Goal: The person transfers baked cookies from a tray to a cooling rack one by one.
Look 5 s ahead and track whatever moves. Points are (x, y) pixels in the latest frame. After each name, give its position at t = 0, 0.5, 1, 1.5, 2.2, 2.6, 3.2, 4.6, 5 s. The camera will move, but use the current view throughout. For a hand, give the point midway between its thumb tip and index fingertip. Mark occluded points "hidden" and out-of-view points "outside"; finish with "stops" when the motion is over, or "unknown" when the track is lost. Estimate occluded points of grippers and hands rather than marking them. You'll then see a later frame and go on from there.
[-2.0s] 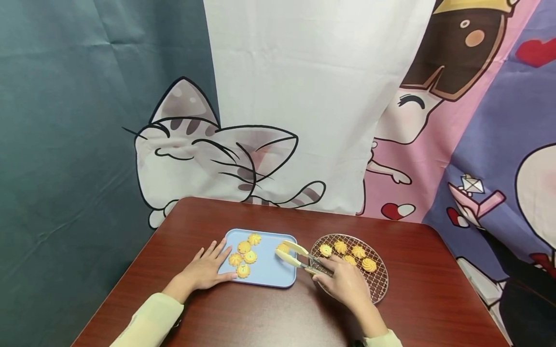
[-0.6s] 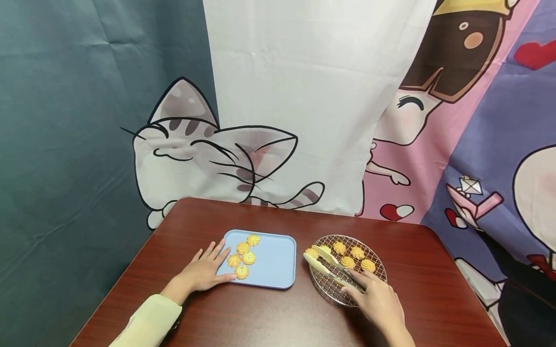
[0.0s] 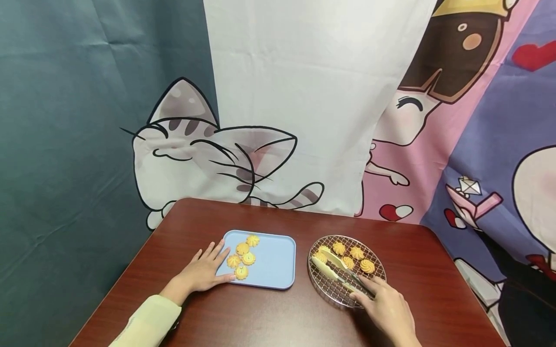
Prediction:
metal tongs with yellow tips: (342, 276) (348, 277) (351, 279) (352, 279) (352, 280) (352, 280) (341, 275) (301, 266) (292, 264)
golden swirl cookie: (320, 258) (325, 260) (327, 263) stops
right hand: (354, 287) (360, 289) (362, 292) (363, 292) (365, 292) (364, 291) (352, 285) (306, 272) (297, 271)

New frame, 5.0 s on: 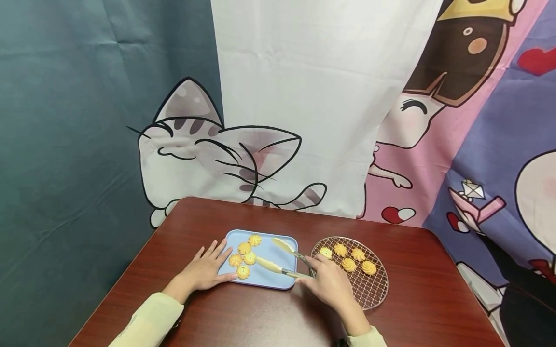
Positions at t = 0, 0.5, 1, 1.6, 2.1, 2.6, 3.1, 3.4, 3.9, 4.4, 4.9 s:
metal tongs with yellow tips: (294, 264) (285, 264) (279, 264) (276, 264) (276, 263) (275, 264) (277, 264) (279, 263) (288, 265) (301, 266) (320, 270)
pale yellow swirl cookie: (250, 258) (250, 258) (250, 258) (250, 258) (250, 258) (250, 256) (252, 256) (254, 254) (262, 255) (276, 254) (294, 255)
right hand: (299, 271) (292, 270) (287, 270) (283, 270) (283, 270) (283, 271) (284, 271) (286, 271) (296, 273) (311, 276) (331, 278)

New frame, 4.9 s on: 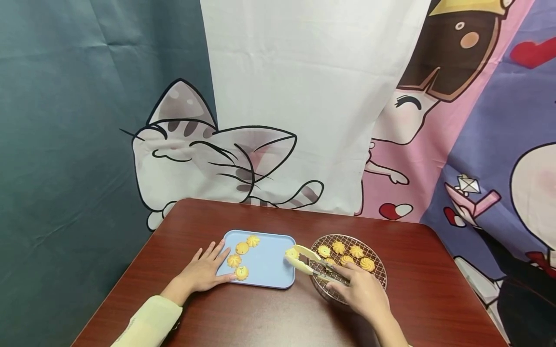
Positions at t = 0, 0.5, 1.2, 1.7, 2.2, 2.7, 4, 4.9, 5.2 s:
metal tongs with yellow tips: (318, 269) (333, 273) (352, 278) (366, 287) (380, 291) (391, 295) (402, 300) (371, 278) (356, 274)
pale yellow swirl cookie: (292, 254) (306, 257) (324, 261) (338, 266) (351, 268) (362, 273) (372, 278) stops
right hand: (330, 277) (346, 284) (365, 292) (378, 300) (393, 304) (405, 310) (417, 318) (381, 287) (364, 281)

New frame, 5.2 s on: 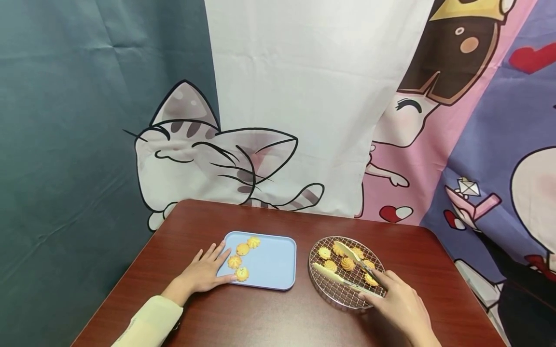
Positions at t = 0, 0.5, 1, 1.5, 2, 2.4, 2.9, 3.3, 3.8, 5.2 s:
metal tongs with yellow tips: (356, 276) (331, 269) (310, 260) (294, 256) (285, 254) (282, 252) (279, 251) (279, 249) (281, 250) (290, 256)
right hand: (365, 283) (340, 274) (317, 265) (301, 261) (292, 258) (289, 256) (287, 254) (287, 254) (289, 255) (300, 263)

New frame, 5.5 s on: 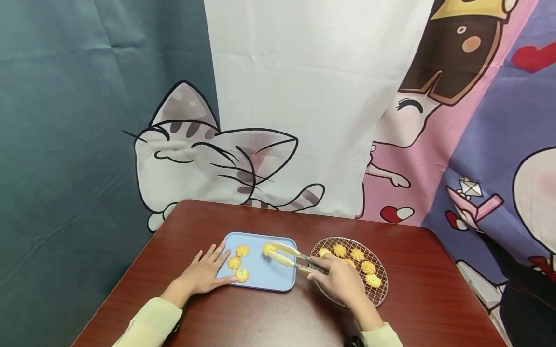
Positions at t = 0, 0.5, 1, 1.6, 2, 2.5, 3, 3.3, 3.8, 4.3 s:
metal tongs with yellow tips: (300, 261) (316, 266) (332, 271) (346, 277) (359, 284) (372, 292) (379, 299) (384, 302) stops
yellow ridged cookie: (269, 249) (284, 250) (301, 253) (315, 255) (327, 261) (339, 266) (345, 273) (351, 276) (353, 278) (354, 280)
right hand: (308, 269) (327, 275) (344, 281) (362, 289) (374, 295) (386, 308) (393, 316) (398, 319) (402, 320) (403, 320)

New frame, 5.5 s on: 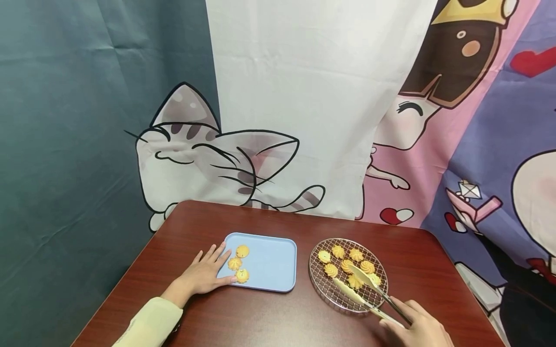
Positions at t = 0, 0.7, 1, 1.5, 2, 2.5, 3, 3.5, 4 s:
metal tongs with yellow tips: (375, 300) (343, 283) (329, 280) (306, 265) (290, 259) (279, 256) (272, 252) (268, 252) (267, 254)
right hand: (384, 313) (354, 293) (339, 288) (314, 274) (298, 263) (287, 259) (279, 256) (274, 257) (274, 257)

